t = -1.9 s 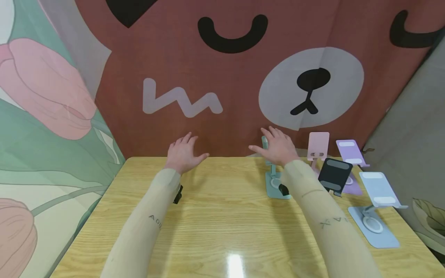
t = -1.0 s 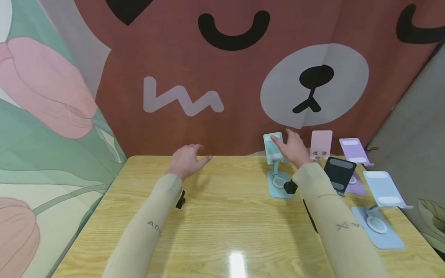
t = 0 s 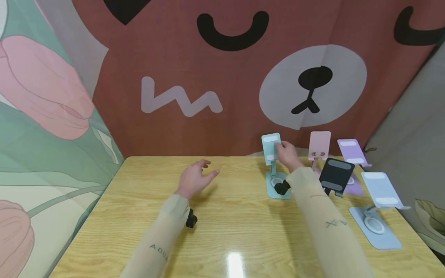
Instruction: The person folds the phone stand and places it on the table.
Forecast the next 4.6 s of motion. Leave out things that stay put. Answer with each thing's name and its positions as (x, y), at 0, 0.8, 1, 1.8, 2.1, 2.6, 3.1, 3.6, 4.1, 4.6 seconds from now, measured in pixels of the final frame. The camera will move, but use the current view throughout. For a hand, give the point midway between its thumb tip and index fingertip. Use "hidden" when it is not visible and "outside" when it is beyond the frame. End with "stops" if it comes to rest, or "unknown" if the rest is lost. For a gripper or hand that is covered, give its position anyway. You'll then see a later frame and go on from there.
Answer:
teal phone stand: (274, 164) (262, 159) (256, 156) (236, 157) (233, 158) (231, 158) (231, 155) (229, 158) (227, 161) (227, 164)
left hand: (217, 167) (225, 168) (227, 169) (234, 167) (232, 166) (230, 165) (227, 164) (224, 165) stops
right hand: (282, 141) (268, 134) (262, 131) (245, 130) (240, 130) (233, 129) (235, 127) (232, 133) (232, 141) (233, 148)

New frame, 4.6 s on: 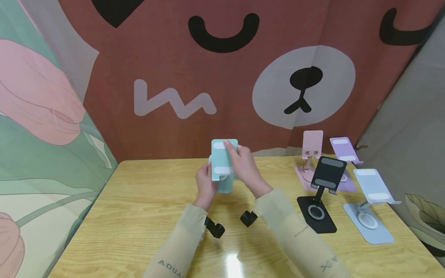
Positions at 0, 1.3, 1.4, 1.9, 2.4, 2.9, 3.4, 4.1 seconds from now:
left hand: (217, 165) (216, 162) (215, 161) (214, 155) (221, 154) (223, 156) stops

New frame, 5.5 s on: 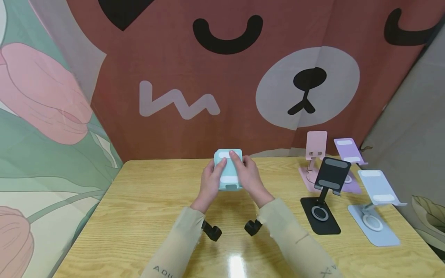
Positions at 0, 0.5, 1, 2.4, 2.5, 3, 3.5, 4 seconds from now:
teal phone stand: (229, 170) (230, 171) (230, 172) (228, 171) (227, 171) (213, 172) (199, 176) (189, 182)
left hand: (227, 159) (228, 160) (228, 161) (227, 161) (225, 161) (211, 163) (197, 168) (186, 175)
right hand: (235, 157) (236, 158) (235, 159) (244, 155) (247, 155) (272, 150) (302, 146) (336, 146)

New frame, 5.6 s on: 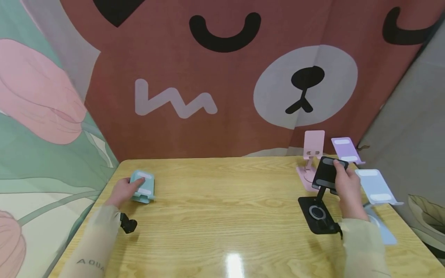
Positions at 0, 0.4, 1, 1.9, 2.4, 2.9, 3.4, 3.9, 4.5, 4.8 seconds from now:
teal phone stand: (143, 187) (138, 188) (137, 190) (138, 191) (138, 190) (132, 192) stops
black phone stand: (322, 192) (322, 192) (321, 191) (321, 191) (321, 191) (320, 192) (311, 186) (302, 179) (290, 175) (279, 174)
left hand: (140, 181) (132, 184) (130, 187) (130, 188) (130, 182) (145, 171) (160, 170) (173, 173) (195, 177) (206, 179)
right hand: (342, 165) (344, 165) (343, 166) (342, 167) (342, 166) (342, 165) (330, 157) (322, 149) (311, 144) (305, 142)

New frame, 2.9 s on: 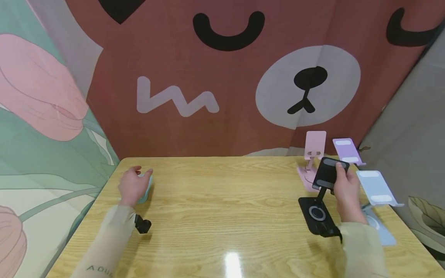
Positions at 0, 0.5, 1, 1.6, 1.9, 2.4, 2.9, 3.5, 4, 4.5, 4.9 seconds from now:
black phone stand: (322, 192) (313, 187) (305, 180) (294, 175) (284, 173) (268, 171) (252, 176) (246, 176) (240, 177) (235, 178) (232, 179)
left hand: (146, 169) (161, 168) (174, 171) (196, 176) (207, 178) (231, 182) (239, 185) (235, 186) (229, 184) (223, 184) (219, 183)
right hand: (343, 166) (331, 158) (323, 150) (313, 144) (306, 143) (289, 142) (272, 147) (267, 151) (263, 157) (257, 155) (250, 159)

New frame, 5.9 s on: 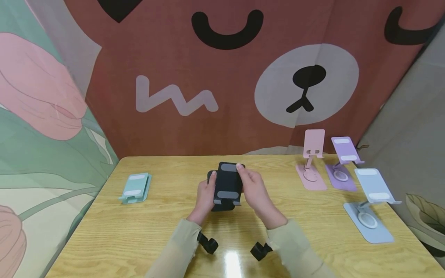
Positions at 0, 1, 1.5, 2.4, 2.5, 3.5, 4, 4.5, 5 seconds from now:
left hand: (220, 177) (219, 177) (216, 169) (224, 169) stops

